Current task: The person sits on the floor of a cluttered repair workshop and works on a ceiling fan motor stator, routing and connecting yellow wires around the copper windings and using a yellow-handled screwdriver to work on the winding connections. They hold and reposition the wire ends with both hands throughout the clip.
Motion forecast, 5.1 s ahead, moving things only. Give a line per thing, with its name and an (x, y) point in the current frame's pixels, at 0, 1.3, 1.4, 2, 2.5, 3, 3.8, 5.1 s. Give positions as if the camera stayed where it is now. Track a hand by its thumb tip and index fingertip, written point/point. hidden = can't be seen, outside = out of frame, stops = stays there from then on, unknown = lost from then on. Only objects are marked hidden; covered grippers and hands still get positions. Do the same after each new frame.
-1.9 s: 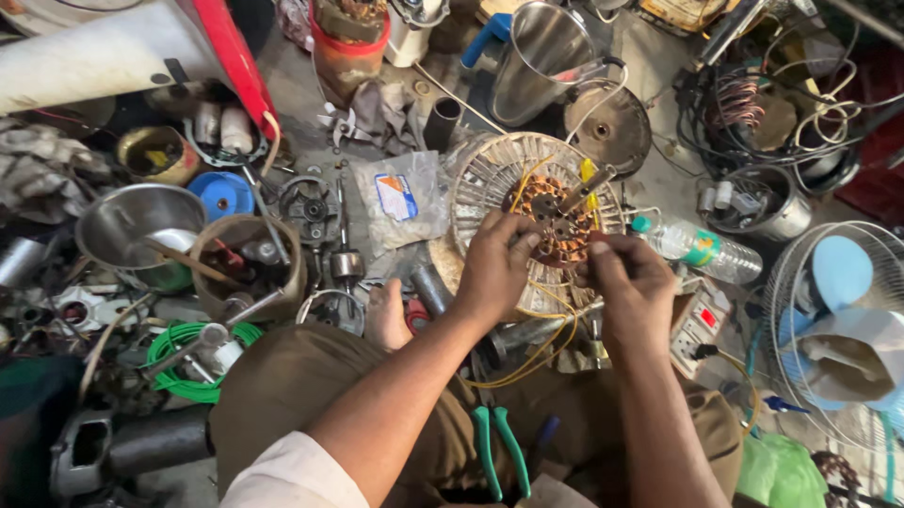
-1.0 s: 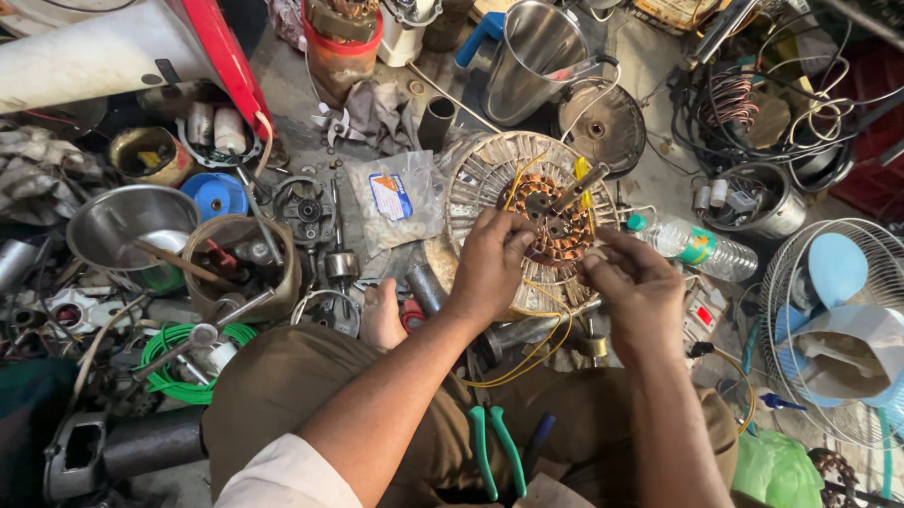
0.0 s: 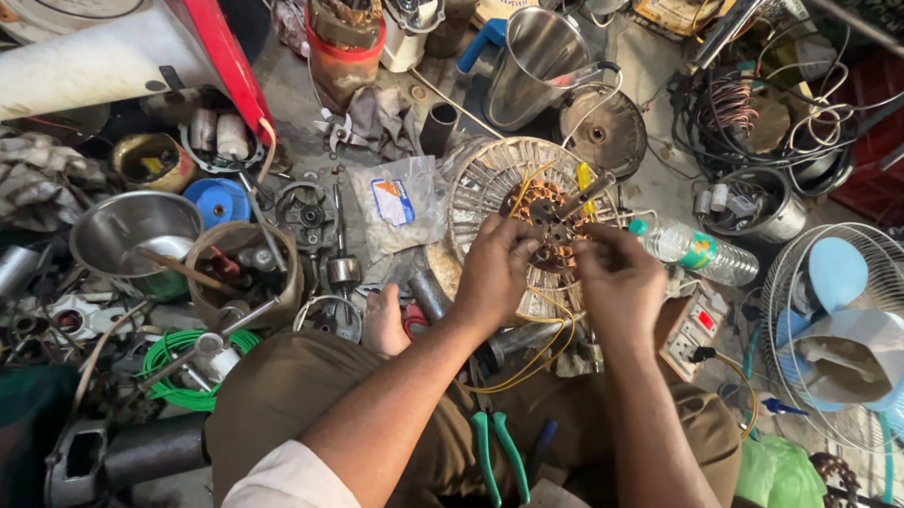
right hand: (581, 243)/(587, 228) (599, 281)/(595, 276) (579, 288)/(583, 280) (559, 252)/(565, 250) (551, 256)/(562, 242) (565, 256)/(573, 239) (561, 248)/(564, 237) (571, 246)/(564, 251)

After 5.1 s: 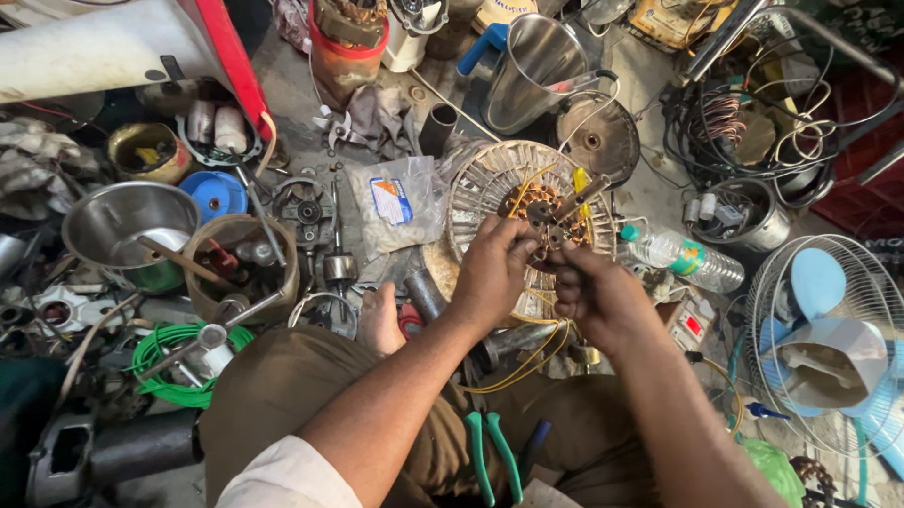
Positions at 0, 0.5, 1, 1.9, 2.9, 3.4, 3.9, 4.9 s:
copper-wound fan stator: (547, 226) (547, 226) (547, 226) (547, 226) (547, 226) (547, 226) (533, 238) (545, 241)
yellow wire lead: (516, 373) (512, 371) (440, 252) (403, 206) (530, 241) (428, 258) (417, 270) (405, 281)
yellow wire lead: (538, 367) (537, 364) (483, 333) (638, 294) (539, 270) (438, 313) (443, 275) (431, 290)
left hand: (531, 244)/(532, 239) (529, 241)/(530, 234) (440, 276)/(428, 260) (394, 201)/(398, 180) (521, 262)/(519, 268) (414, 272)/(423, 268) (404, 214)/(414, 218) (403, 219)/(407, 226)
right hand: (565, 250)/(559, 254) (561, 254)/(566, 257) (458, 315)/(472, 287) (650, 300)/(651, 275) (545, 300)/(557, 291) (470, 314)/(485, 278) (552, 238)/(557, 222) (604, 261)/(607, 237)

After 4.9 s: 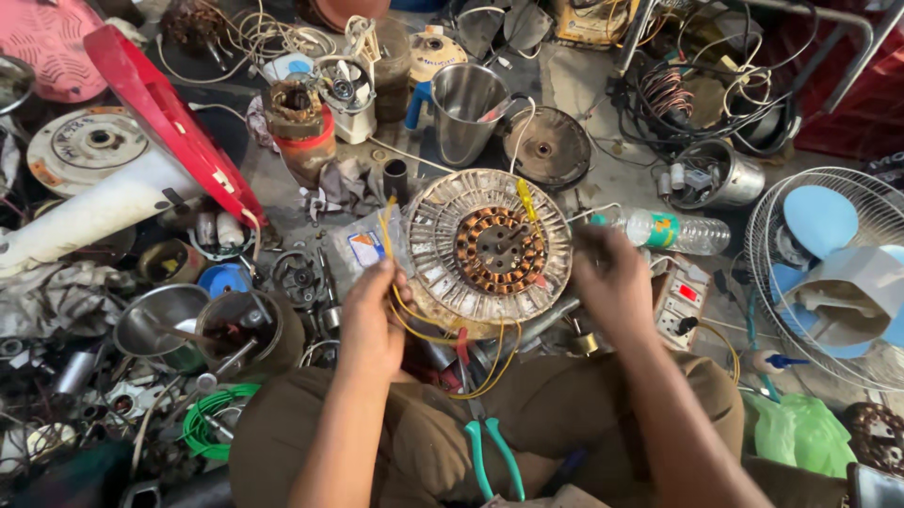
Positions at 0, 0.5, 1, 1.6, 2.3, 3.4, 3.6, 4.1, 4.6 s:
yellow wire lead: (401, 316) (450, 325) (372, 317) (403, 282) (401, 284) (387, 276) (389, 276) stops
yellow wire lead: (427, 319) (470, 344) (602, 248) (598, 231) (600, 230) (585, 259) (578, 255) (575, 259) (583, 256)
left hand: (386, 263)/(392, 268) (448, 346)/(445, 334) (368, 310)/(364, 302) (406, 286)/(401, 281) (402, 290)/(399, 283) (388, 280)/(382, 273) (389, 281)/(383, 274) (392, 277)/(388, 270) (397, 278)/(390, 272)
right hand: (574, 253)/(572, 231) (475, 378)/(476, 364) (616, 246)/(606, 257) (610, 225)/(605, 238) (612, 226)/(606, 236) (573, 245)/(575, 247) (564, 246)/(568, 246) (560, 252)/(563, 252) (567, 246)/(571, 246)

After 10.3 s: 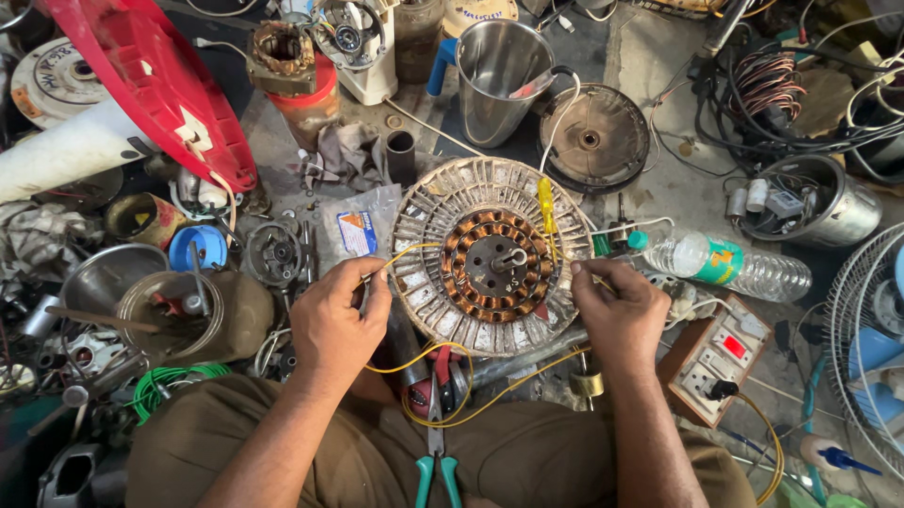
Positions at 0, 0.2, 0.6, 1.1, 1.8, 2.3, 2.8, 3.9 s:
yellow wire lead: (381, 267) (384, 266) (383, 267) (384, 267) (382, 268) (381, 268) (381, 268) (415, 293)
yellow wire lead: (599, 281) (594, 282) (598, 281) (598, 283) (625, 315) stops
left hand: (382, 274)/(376, 264) (383, 275)/(378, 265) (383, 274)/(377, 265) (384, 274)/(378, 265) (383, 274)/(379, 265) (380, 274)/(376, 265) (381, 274)/(375, 264) (413, 301)/(411, 291)
right hand: (579, 267)/(582, 264) (573, 270)/(576, 265) (577, 267)/(581, 264) (576, 269)/(581, 266) (621, 308)/(625, 312) (609, 315)/(613, 319) (605, 322)/(610, 326) (610, 316)/(613, 319)

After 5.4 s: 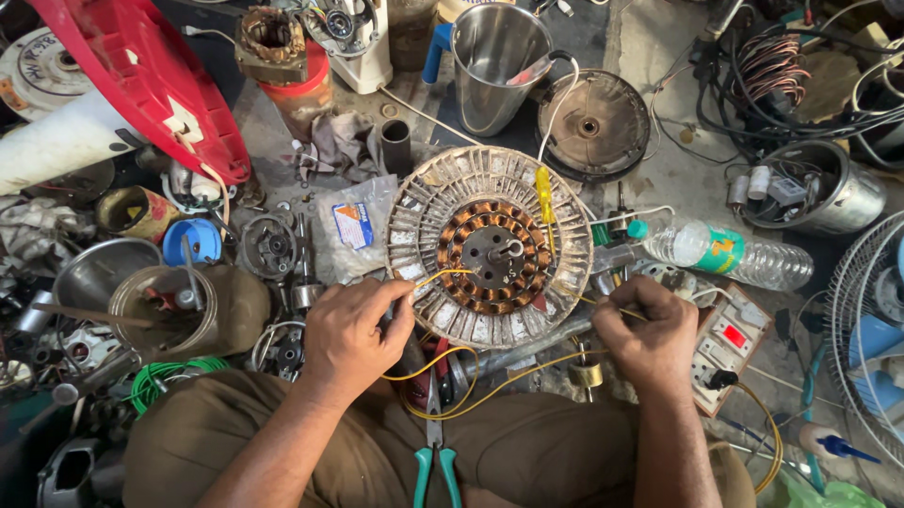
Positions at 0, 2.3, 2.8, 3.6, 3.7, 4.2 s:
yellow-handled screwdriver: (545, 203) (545, 203) (541, 197) (430, 455) (423, 468) (562, 379)
yellow wire lead: (412, 288) (384, 364) (367, 345) (371, 319) (365, 324) (360, 317)
yellow wire lead: (617, 309) (425, 374) (423, 367) (425, 418) (421, 414) (396, 331)
left hand: (407, 297)/(404, 289) (368, 314)/(365, 319) (349, 304)/(360, 308) (373, 336)/(392, 341) (370, 343)/(389, 347) (339, 245)/(359, 251)
right hand: (607, 304)/(610, 309) outside (544, 230)/(558, 226) (480, 476)/(485, 457) (468, 488)/(473, 472) (541, 408)/(525, 407)

